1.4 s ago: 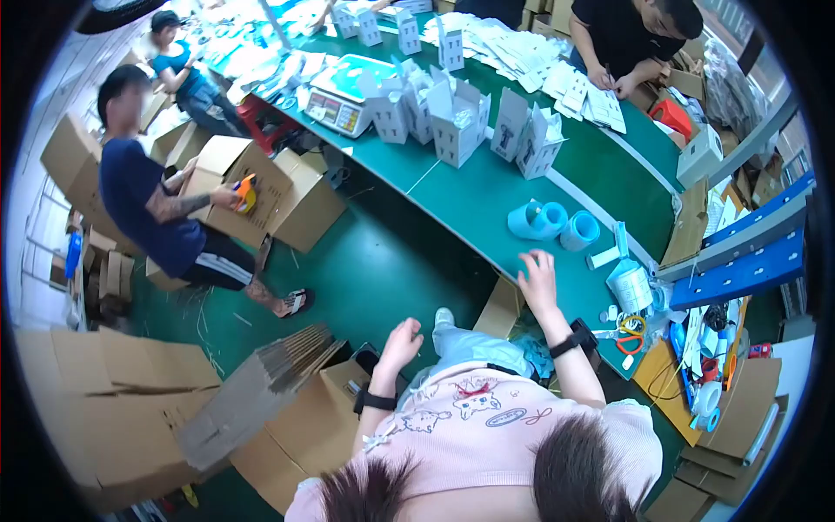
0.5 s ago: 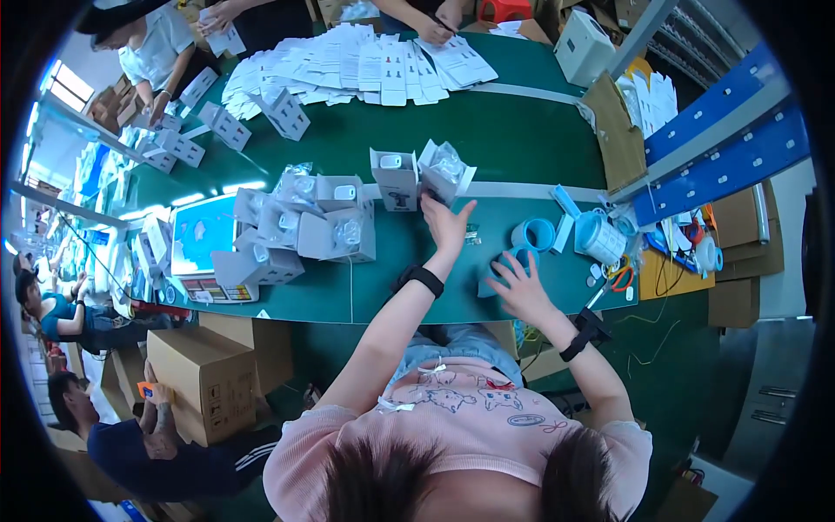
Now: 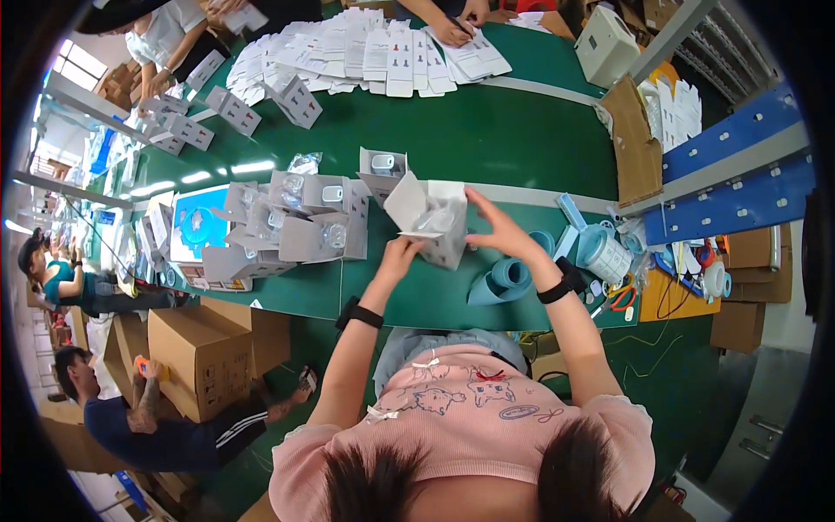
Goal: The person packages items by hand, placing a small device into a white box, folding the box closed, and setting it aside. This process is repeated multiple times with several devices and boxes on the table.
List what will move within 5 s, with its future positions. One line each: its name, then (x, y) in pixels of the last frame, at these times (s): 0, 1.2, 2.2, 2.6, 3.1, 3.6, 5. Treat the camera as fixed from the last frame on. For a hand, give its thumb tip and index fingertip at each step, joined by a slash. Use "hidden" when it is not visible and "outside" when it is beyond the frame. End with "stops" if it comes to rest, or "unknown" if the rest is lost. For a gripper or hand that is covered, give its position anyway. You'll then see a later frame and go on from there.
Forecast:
white product box: (437, 222) (447, 246) (441, 247) (445, 253) (439, 245) (438, 249) (439, 253)
left hand: (416, 240)/(416, 231) (439, 274)/(410, 238) (437, 265)/(416, 235) (437, 289)/(435, 260) (436, 273)/(442, 246) (439, 274)/(446, 250) (435, 279)/(436, 276)
right hand: (468, 234)/(468, 190) (475, 255)/(476, 236) (449, 275)/(447, 260) (450, 274)/(450, 256) (454, 269)/(443, 238) (455, 269)/(448, 250) (455, 274)/(445, 244)

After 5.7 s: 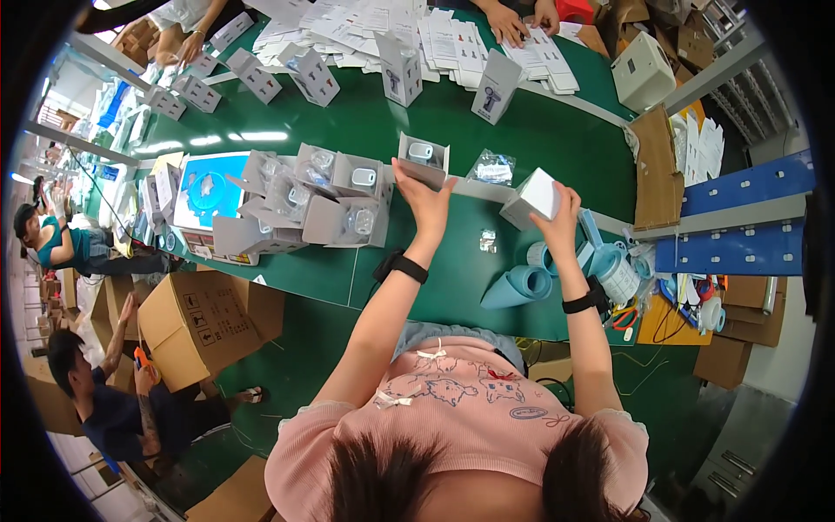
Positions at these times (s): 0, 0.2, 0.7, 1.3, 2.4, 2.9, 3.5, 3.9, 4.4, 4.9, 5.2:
white product box: (423, 162) (430, 179) (463, 232) (457, 244) (463, 249) (460, 246) (455, 247) (471, 199) (468, 189) stops
white product box: (352, 222) (352, 222) (352, 222) (352, 222) (352, 222) (352, 222) (352, 222) (352, 222) (390, 253) (385, 263) (395, 264)
white product box: (496, 86) (496, 86) (496, 86) (496, 86) (496, 86) (496, 86) (496, 86) (496, 86) (496, 86) (496, 86) (643, 131)
left hand: (448, 176)/(394, 156) (445, 206)/(398, 169) (446, 263)/(427, 215) (442, 256)/(445, 229) (453, 271)/(467, 243) (456, 266)/(468, 246) (449, 272)/(465, 249) (370, 245)/(313, 239) (406, 275)/(343, 249) (408, 283)/(345, 257) (375, 310)/(323, 297)
right hand: (533, 214)/(556, 182) (529, 226)/(554, 186) (456, 257)/(484, 221) (459, 267)/(464, 246) (469, 271)/(476, 232) (465, 270)/(471, 244) (462, 276)/(464, 256) (468, 216)/(488, 180) (455, 256)/(466, 222) (625, 179)/(646, 169) (624, 134)/(653, 131)

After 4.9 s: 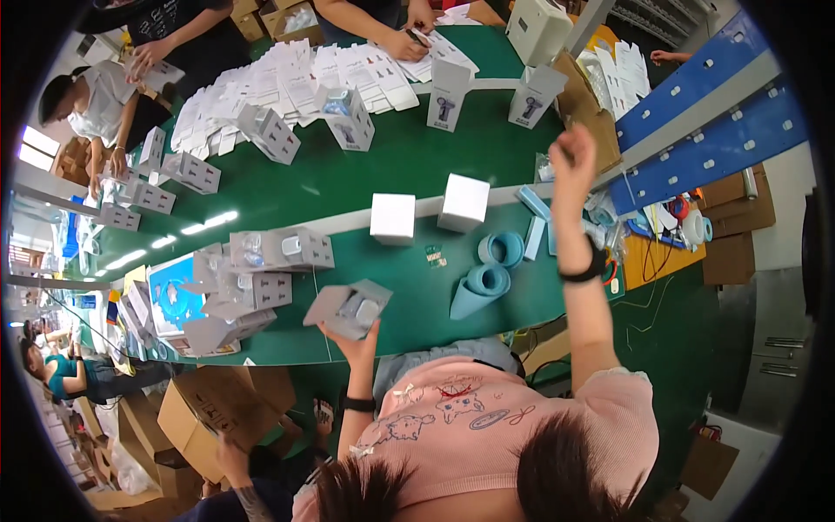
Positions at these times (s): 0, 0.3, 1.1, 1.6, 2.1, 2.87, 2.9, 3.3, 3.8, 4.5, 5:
white product box: (393, 218) (393, 218) (402, 227) (386, 261) stops
white product box: (350, 311) (354, 311) (354, 311) (354, 311) (354, 311) (354, 311) (354, 311) (354, 311) (367, 313) (320, 320) (301, 321)
white product box: (535, 94) (549, 99) (500, 179) (502, 199) stops
white product box: (447, 94) (447, 94) (447, 94) (447, 94) (509, 102) (538, 173) (537, 172) (533, 165) stops
white product box: (347, 117) (347, 117) (347, 117) (347, 117) (410, 104) (409, 187) (407, 187) (402, 151) (420, 162) (354, 166) (375, 179)
left hand: (380, 320)/(315, 315) (348, 359)/(294, 362) (388, 261)/(401, 197) (392, 226)/(376, 178) (388, 117)/(402, 108) (390, 221)/(400, 191) (391, 222)/(399, 187) (268, 333)/(231, 319) (402, 325)/(349, 314) (353, 328)/(316, 319) (416, 269)/(363, 254)
right hand: (551, 146)/(570, 127) (545, 98)/(574, 82) (505, 203)/(522, 177) (537, 142)/(552, 113) (501, 119)/(511, 103) (542, 211)/(537, 191) (545, 212)/(540, 190) (554, 187)/(568, 141) (409, 152)/(438, 123) (380, 163)/(427, 99) (381, 200)/(432, 141)

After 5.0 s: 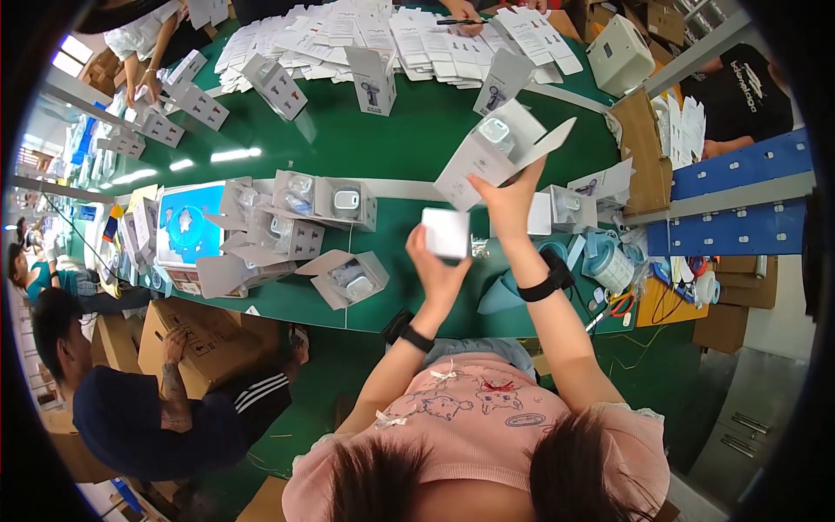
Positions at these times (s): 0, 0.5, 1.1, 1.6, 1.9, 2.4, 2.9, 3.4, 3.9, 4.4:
white product box: (445, 234) (415, 273) (411, 267) (405, 271) stops
white product box: (603, 185) (603, 185) (614, 186) (551, 141) (476, 187) (458, 221) stops
white product box: (493, 153) (412, 186) stops
white product box: (502, 81) (502, 81) (502, 81) (502, 81) (502, 81) (502, 81) (502, 81) (502, 81) (631, 107) (686, 262)
white product box: (373, 81) (373, 81) (373, 81) (373, 81) (373, 81) (373, 81) (373, 81) (373, 81) (514, 82) (590, 102)
small clear plastic bag of parts: hidden (583, 122) (583, 122) (583, 122) (583, 122) (583, 122) (601, 141) hidden hidden hidden
left hand: (471, 251)/(426, 222) (440, 295)/(391, 267) (420, 300)/(400, 269) (479, 258)/(445, 208) (488, 241)/(460, 196) (464, 313)/(446, 258) (501, 249)/(498, 172) (483, 87)/(478, 41) (491, 63)/(484, 59) (606, 23)/outside
right hand: (471, 174)/(535, 135) (431, 238)/(453, 185) (627, 186)/(632, 174) (587, 155)/(571, 134) (494, 189)/(482, 169) (602, 134)/(607, 121) (578, 178)/(581, 174) (587, 147)/(613, 134) (595, 122)/(616, 112) (647, 278)/(660, 256)

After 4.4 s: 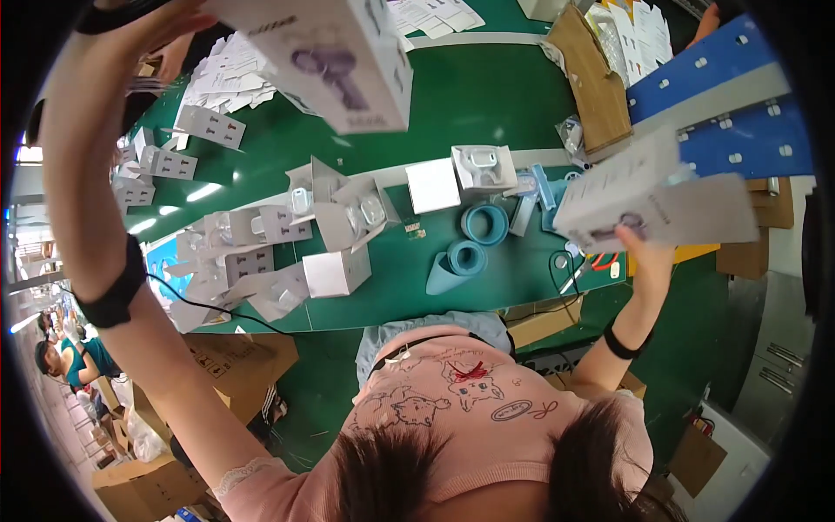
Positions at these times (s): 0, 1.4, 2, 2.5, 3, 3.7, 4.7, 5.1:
white product box: (639, 202) (528, 289) (541, 280) stops
white product box: (333, 63) (420, 249) stops
white product box: (197, 129) (197, 129) (349, 71) (321, 56) (367, 179) (432, 341) (431, 307) (431, 307)
white product box: (211, 125) (211, 125) (266, 106) (248, 99) (141, 330) (403, 304) (394, 291) (394, 291)
left hand: (223, 11)/outside (390, 332)/(387, 293) (240, 96)/(215, 98) (200, 86)/(203, 85) (48, 373)/(42, 364) (371, 316)/(364, 304) (399, 301)/(375, 282) (313, 299)/(268, 282)
right hand: (614, 228)/(632, 195) (521, 300)/(510, 255) (348, 55)/(357, 40) (363, 10)/outside unknown

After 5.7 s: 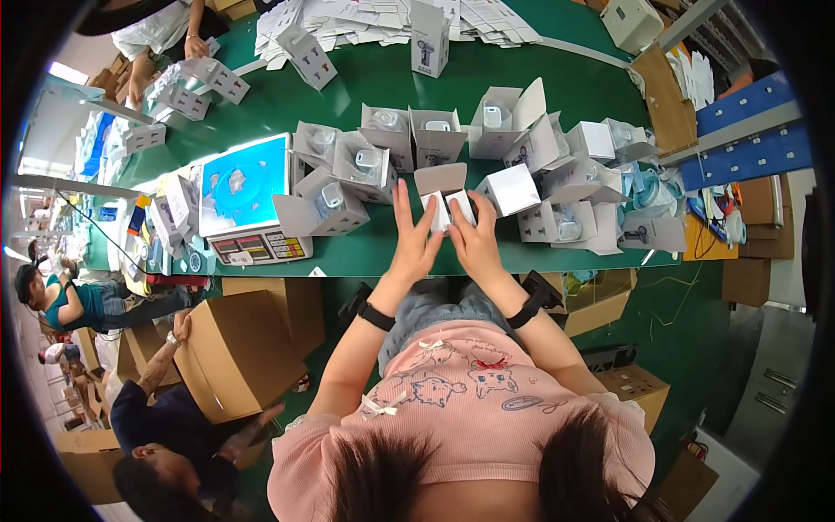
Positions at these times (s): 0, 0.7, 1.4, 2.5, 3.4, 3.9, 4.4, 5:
white product box: (445, 202) (450, 211) (448, 207) (442, 205) (437, 208) (438, 223) stops
white product box: (429, 39) (429, 39) (429, 39) (429, 39) (429, 39) (539, 40) (562, 3) outside
left hand: (434, 230)/(427, 193) (445, 235)/(448, 207) (445, 229)/(446, 199) (441, 235)/(452, 210) (444, 244)/(450, 219) (301, 195)/(305, 179) (328, 165)/(333, 157) (342, 165)/(345, 156)
right hand: (449, 230)/(453, 202) (457, 240)/(470, 192) (459, 232)/(465, 194) (462, 228)/(455, 212) (639, 84)/(627, 42) (552, 37)/(550, 22) outside (459, 33)/outside

